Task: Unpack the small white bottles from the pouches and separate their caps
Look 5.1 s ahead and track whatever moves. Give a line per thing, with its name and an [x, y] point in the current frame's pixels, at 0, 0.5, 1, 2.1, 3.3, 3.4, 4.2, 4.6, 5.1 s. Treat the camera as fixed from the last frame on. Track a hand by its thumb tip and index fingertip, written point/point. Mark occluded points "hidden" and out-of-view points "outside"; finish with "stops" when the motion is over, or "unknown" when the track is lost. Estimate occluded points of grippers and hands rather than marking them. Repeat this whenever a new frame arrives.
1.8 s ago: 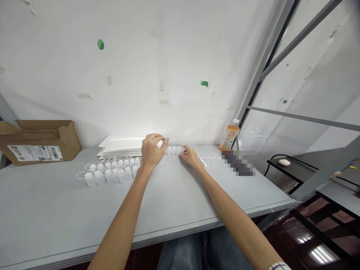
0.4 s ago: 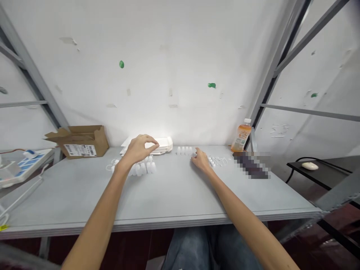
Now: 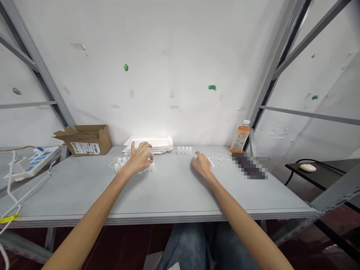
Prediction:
small white dropper bottle: [152, 166] [180, 149] [182, 154] [185, 151] [188, 160] [188, 160] [190, 159] stops
white bottle cap with loop: [164, 159] [175, 156] [187, 154] [190, 151] [191, 158] [191, 158] [195, 157] stops
left hand: [151, 160]/[151, 163] [177, 148]/[178, 150] [183, 150]/[181, 153] [189, 153]/[187, 150] [190, 163]/[188, 167] [189, 163]/[187, 167] [193, 161]/[190, 165] [194, 156]/[190, 164] [191, 153]/[188, 160]
right hand: [194, 160]/[195, 154] [190, 151]/[187, 152] [186, 156]/[186, 153] [189, 153]/[188, 152] [190, 156]/[190, 158] [190, 156]/[190, 158] [190, 154]/[194, 158] [192, 153]/[196, 156] [193, 152]/[195, 155]

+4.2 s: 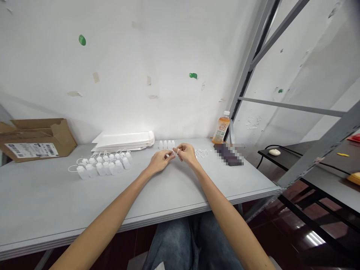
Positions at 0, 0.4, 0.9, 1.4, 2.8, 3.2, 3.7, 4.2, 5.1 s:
white bottle cap with loop: [176, 151] [178, 153] [177, 150] [174, 151] [175, 149] [175, 149] [178, 146] [204, 147] [198, 156]
left hand: [175, 156]/[173, 160] [176, 151]/[172, 159] [173, 148]/[171, 155] [171, 147]/[170, 150] [170, 145]/[168, 154] [169, 145]/[167, 155] [169, 144]/[166, 155] [171, 148]/[167, 156] [173, 150]/[169, 158]
right hand: [173, 148]/[177, 152] [174, 147]/[178, 150] [175, 146]/[178, 149] [172, 145]/[176, 151] [173, 146]/[175, 148] [173, 150]/[174, 147] [175, 146]/[178, 144] [202, 148]/[201, 146] [197, 160]/[195, 155]

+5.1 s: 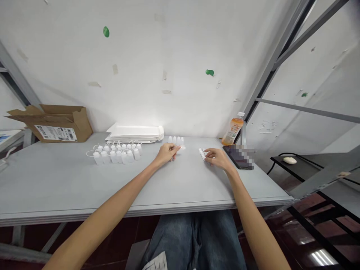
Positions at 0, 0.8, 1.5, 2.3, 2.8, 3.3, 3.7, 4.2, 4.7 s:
small white dropper bottle: [181, 149] [182, 149] [179, 150] [185, 145] [176, 138] [171, 139] [171, 140] [167, 141] [166, 141]
left hand: [183, 147]/[177, 154] [182, 147]/[180, 151] [183, 151]/[182, 149] [187, 146]/[187, 147] [178, 140]/[178, 139] [174, 140]/[172, 138] [172, 140]/[170, 140] [171, 143]/[170, 141] [168, 145]/[166, 144]
right hand: [205, 159]/[203, 153] [205, 153]/[206, 152] [183, 151]/[182, 149] [192, 142]/[188, 145] [212, 136]/[207, 140] [219, 147]/[217, 146] [220, 150]/[219, 148] [222, 151]/[221, 150] [225, 146]/[223, 150]

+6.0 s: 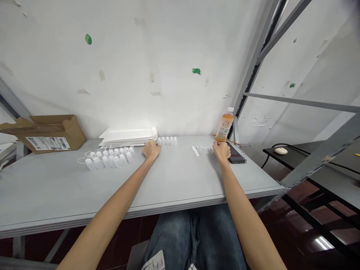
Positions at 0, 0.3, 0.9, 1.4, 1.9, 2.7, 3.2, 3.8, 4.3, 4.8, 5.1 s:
small white dropper bottle: [130, 157] [130, 157] [130, 157] [137, 157] [172, 156] [171, 154] [171, 155] [168, 152] [172, 155] [173, 154] [170, 153]
white bottle cap with loop: [129, 154] [129, 154] [129, 154] [135, 152] [170, 151] [175, 155] [175, 155] [172, 150] [176, 153] [178, 153] [174, 152]
left hand: [160, 146]/[158, 146] [161, 150]/[158, 147] [123, 152]/[126, 148] [133, 147]/[135, 148] [169, 148]/[170, 149] [175, 155]/[174, 149] [173, 156]/[174, 155] [173, 151]/[174, 152] stops
right hand: [215, 143]/[213, 147] [214, 143]/[213, 147] [210, 143]/[209, 148] [208, 143]/[207, 147] [193, 143]/[193, 149] [180, 155]/[176, 155] [179, 155]/[178, 157] [186, 149]/[182, 150] [179, 154]/[178, 155] [181, 152]/[179, 154] [185, 150]/[183, 152]

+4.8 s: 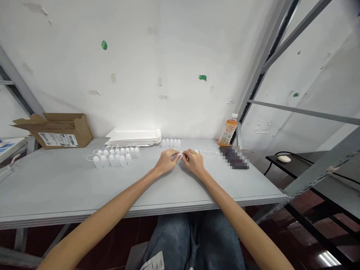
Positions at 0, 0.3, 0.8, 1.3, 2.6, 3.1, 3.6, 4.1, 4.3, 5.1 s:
white bottle cap with loop: [181, 155] [178, 154] [177, 153] [176, 150] [180, 156] [179, 157] [182, 156] stops
left hand: [179, 155]/[181, 156] [178, 154]/[179, 155] [175, 155]/[179, 152] [178, 152]/[177, 150] [182, 158]/[181, 155] [180, 159]/[178, 155] [180, 155]/[181, 158] [181, 154]/[179, 161] [181, 154]/[180, 161] [181, 156]/[178, 153]
right hand: [184, 155]/[182, 157] [188, 153]/[186, 155] [183, 157]/[181, 158] [180, 163]/[179, 165] [181, 153]/[184, 162] [179, 154]/[183, 161] [181, 152]/[185, 159] [180, 152]/[184, 160] [180, 153]/[184, 160] [182, 149]/[185, 156]

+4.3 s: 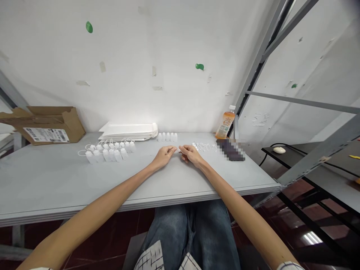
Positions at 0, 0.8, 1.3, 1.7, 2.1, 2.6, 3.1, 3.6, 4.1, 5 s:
white bottle cap with loop: [179, 150] [180, 148] [179, 148] [180, 147] [180, 149] [179, 148] [176, 150] [178, 149] [192, 151] [193, 151]
left hand: [178, 148]/[178, 154] [178, 149]/[175, 146] [175, 144]/[172, 154] [177, 149]/[175, 148] [177, 148]/[176, 145] [177, 144]/[173, 153] [172, 142]/[172, 148] [178, 148]/[176, 148] [175, 147]/[173, 147] [177, 149]/[174, 150]
right hand: [177, 146]/[181, 153] [179, 142]/[182, 149] [178, 145]/[181, 148] [179, 144]/[182, 148] [179, 146]/[182, 148] [179, 144]/[181, 147] [176, 151]/[178, 149] [178, 148]/[179, 148] [201, 139]/[200, 139] [195, 150]/[196, 146]

